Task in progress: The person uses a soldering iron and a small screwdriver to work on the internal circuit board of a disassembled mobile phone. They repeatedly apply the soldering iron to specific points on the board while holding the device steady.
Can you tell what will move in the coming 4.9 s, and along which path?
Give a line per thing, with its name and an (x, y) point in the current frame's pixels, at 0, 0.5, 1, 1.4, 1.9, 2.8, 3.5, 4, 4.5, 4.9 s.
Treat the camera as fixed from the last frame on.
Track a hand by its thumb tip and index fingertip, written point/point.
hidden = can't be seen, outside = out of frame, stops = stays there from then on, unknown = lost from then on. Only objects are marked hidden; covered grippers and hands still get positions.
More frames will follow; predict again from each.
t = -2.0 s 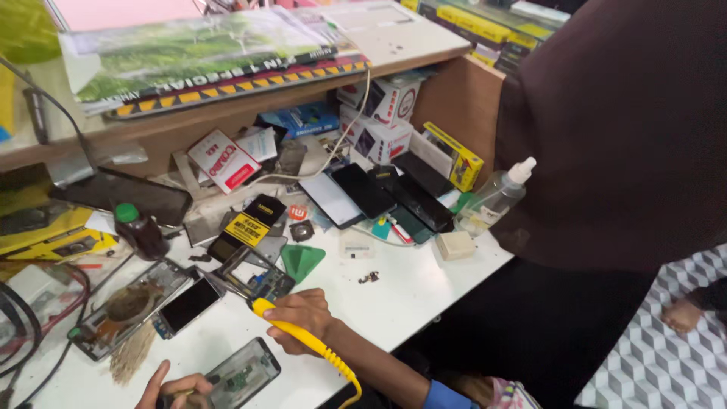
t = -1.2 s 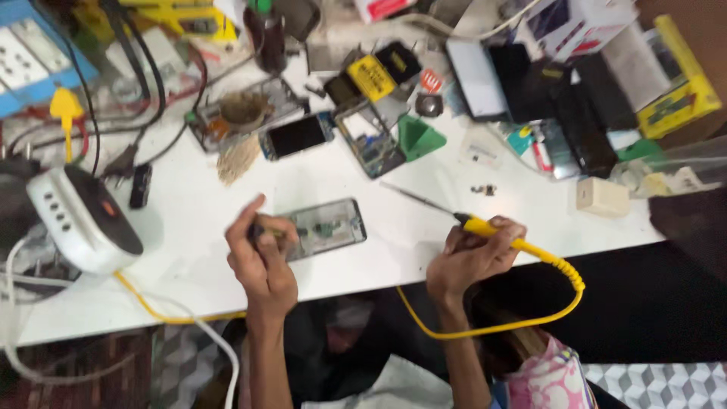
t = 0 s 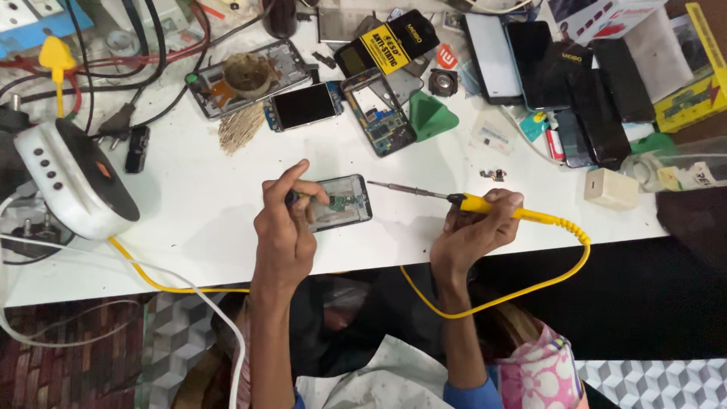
yellow soldering iron: (475, 204) (453, 213) (439, 215) (438, 217) (438, 220) (401, 200) (408, 194) (410, 208) (408, 203) (442, 211)
small black screwdriver: (299, 199) (298, 202) (298, 202) (286, 206) (290, 203) (288, 209) (279, 207) (280, 201) stops
left hand: (302, 195)/(299, 167) (301, 203)/(301, 171) (303, 200)/(305, 170) (290, 202)/(289, 169) (290, 202)/(288, 164) (286, 209)/(279, 169) (281, 204)/(287, 184) (283, 196)/(287, 175) (278, 194)/(279, 174) (284, 193)/(279, 164)
right hand: (518, 200)/(487, 204) (498, 208)/(473, 213) (479, 214)/(459, 214) (479, 214)/(460, 215) (477, 216)/(459, 220) (392, 185)/(390, 185) (399, 184)/(402, 167) (408, 179)/(402, 202) (420, 176)/(412, 200) (486, 198)/(457, 209)

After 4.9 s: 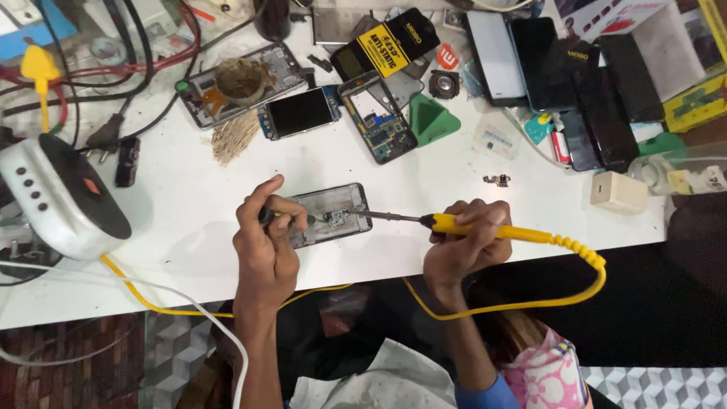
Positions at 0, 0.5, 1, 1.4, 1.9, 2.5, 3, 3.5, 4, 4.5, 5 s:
yellow soldering iron: (448, 224) (434, 229) (433, 232) (431, 227) (419, 225) (366, 200) (366, 195) (388, 214) (398, 277) (423, 265) (436, 265)
small black screwdriver: (278, 216) (277, 217) (276, 217) (276, 214) (276, 214) (262, 211) (268, 211) (263, 218) (269, 208) (293, 205) (275, 210)
small green circuit board: (335, 218) (327, 219) (324, 219) (323, 217) (321, 219) (313, 218) (314, 217) (322, 219) (324, 218) (342, 213) (342, 208)
left hand: (284, 209)/(278, 179) (285, 213)/(279, 178) (283, 220)/(280, 180) (283, 220)/(280, 181) (282, 218)/(279, 178) (269, 207)/(254, 172) (277, 221)/(266, 170) (275, 216)/(259, 181) (272, 207)/(265, 178) (295, 204)/(291, 182) (277, 204)/(269, 183)
right hand: (493, 211)/(462, 221) (482, 224)/(453, 231) (481, 225)/(453, 230) (481, 224)/(452, 228) (459, 212)/(432, 223) (365, 179)/(359, 188) (365, 186)/(359, 165) (363, 219)/(366, 192) (381, 234)/(383, 260) (420, 237)/(412, 257) (430, 242)/(415, 254)

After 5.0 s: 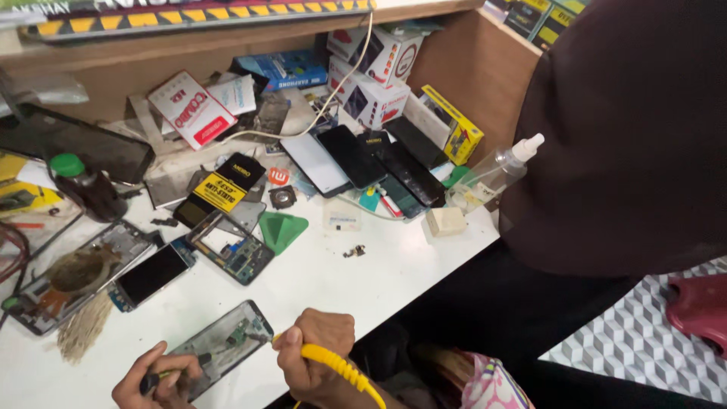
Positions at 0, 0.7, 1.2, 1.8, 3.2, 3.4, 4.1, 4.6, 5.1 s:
yellow soldering iron: (307, 350) (352, 296) (353, 295) (352, 291) (136, 269) (142, 271) (344, 282) (352, 288) (346, 293)
small black screwdriver: (166, 376) (179, 374) (190, 350) (151, 387) (152, 408) (155, 408) outside (175, 402) (169, 389)
small green circuit board: (236, 339) (235, 347) (231, 348) (227, 357) stops
left hand: (165, 369)/(151, 352) (181, 370)/(178, 352) (197, 346)/(197, 328) (160, 376)/(160, 355) (149, 406)/(137, 383) (150, 407)/(139, 384) outside/(126, 399) (174, 395)/(171, 375) (171, 382)/(168, 363)
right hand: (293, 334)/(287, 350) (381, 269)/(366, 288) (385, 273)/(366, 288) (383, 270)/(365, 283) (147, 276)/(134, 264) (153, 274)/(140, 263) (370, 272)/(352, 273) (377, 272)/(355, 280) (373, 274)/(355, 285)

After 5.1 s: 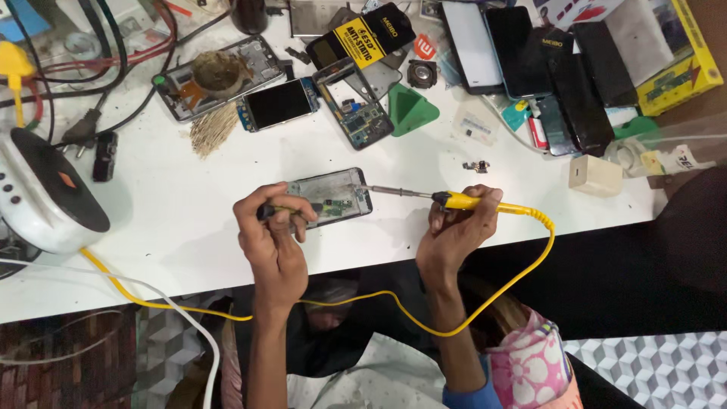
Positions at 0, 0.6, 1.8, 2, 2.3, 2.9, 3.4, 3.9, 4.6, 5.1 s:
yellow soldering iron: (460, 201) (463, 202) (460, 204) (455, 204) (447, 204) (441, 205) (441, 204) (440, 202) (441, 203) (405, 211)
right hand: (503, 194)/(473, 196) (506, 197)/(474, 199) (501, 198)/(472, 202) (497, 194)/(467, 200) (484, 191)/(457, 200) (480, 191)/(453, 201) (479, 192)/(453, 201) (480, 190)/(453, 201) (475, 192)/(453, 203) (411, 193)/(406, 201)

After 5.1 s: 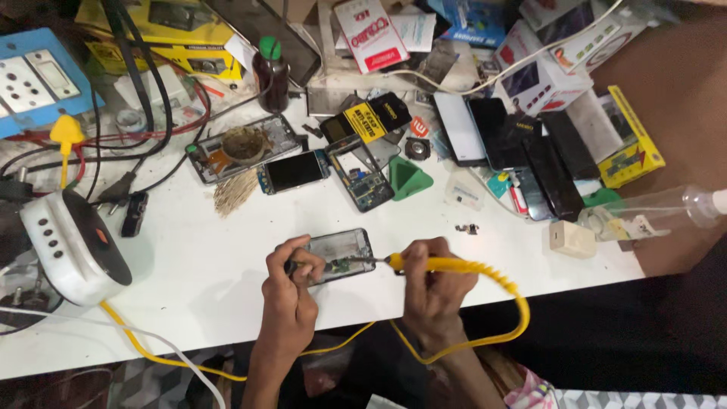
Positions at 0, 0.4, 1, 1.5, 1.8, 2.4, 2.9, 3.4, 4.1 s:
yellow soldering iron: (411, 262) (400, 239) (394, 252) (405, 262) (405, 271) (431, 201) (311, 154) (303, 162) (452, 221)
small black screwdriver: (299, 267) (297, 259) (300, 263) (281, 278) (281, 269) (289, 267) stops
small green circuit board: (338, 265) (338, 262) (344, 265) (335, 275) (336, 277) (337, 282) (332, 291) (339, 285) (337, 281)
left hand: (300, 268)/(303, 237) (297, 260)/(298, 235) (302, 262)/(303, 234) (291, 268)/(279, 245) (289, 254)/(279, 237) (295, 265)/(292, 237) stops
right hand: (417, 247)/(412, 254) (404, 228)/(403, 214) (379, 241)/(388, 252) (395, 256)/(395, 258) (388, 249)/(392, 257) (434, 199)/(427, 197) (310, 161)/(307, 147) (298, 172)/(293, 154) (482, 214)/(456, 214)

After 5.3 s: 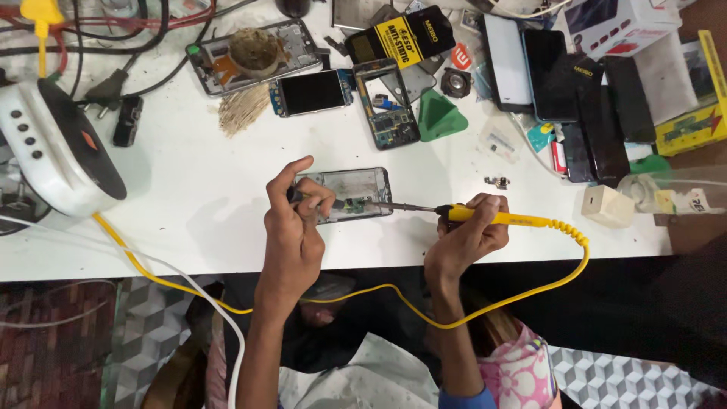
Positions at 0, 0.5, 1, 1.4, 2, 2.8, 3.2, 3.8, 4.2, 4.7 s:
yellow soldering iron: (461, 214) (463, 216) (455, 203) (425, 196) (430, 177) (389, 163) (364, 173) (353, 171) (350, 169) (340, 174)
small black screwdriver: (304, 197) (305, 199) (304, 197) (304, 197) (324, 189) (309, 203) hidden hidden hidden hidden
phone with white screen: (508, 61) (508, 61) (508, 61) (508, 61) (508, 61) (508, 61) (508, 61) (511, 57) (624, 33) (566, 37)
blue phone with black screen: (549, 75) (549, 75) (549, 75) (549, 75) (549, 75) (549, 75) (549, 75) (551, 54) (667, 37) (640, 59)
left hand: (311, 194)/(307, 162) (312, 193)/(307, 163) (312, 192)/(308, 159) (309, 191)/(307, 159) (317, 188)/(291, 142) (418, 167)/(427, 165) (392, 156)/(401, 163) (376, 159)/(390, 166) (377, 161)/(386, 174) (363, 170)/(368, 164)
right hand: (498, 200)/(474, 212) (498, 200)/(472, 213) (482, 181)/(456, 200) (417, 177)/(411, 184) (394, 184)/(397, 153) outside outside (507, 95)/(557, 62) (632, 61)/(651, 60) (538, 66)/(583, 40)

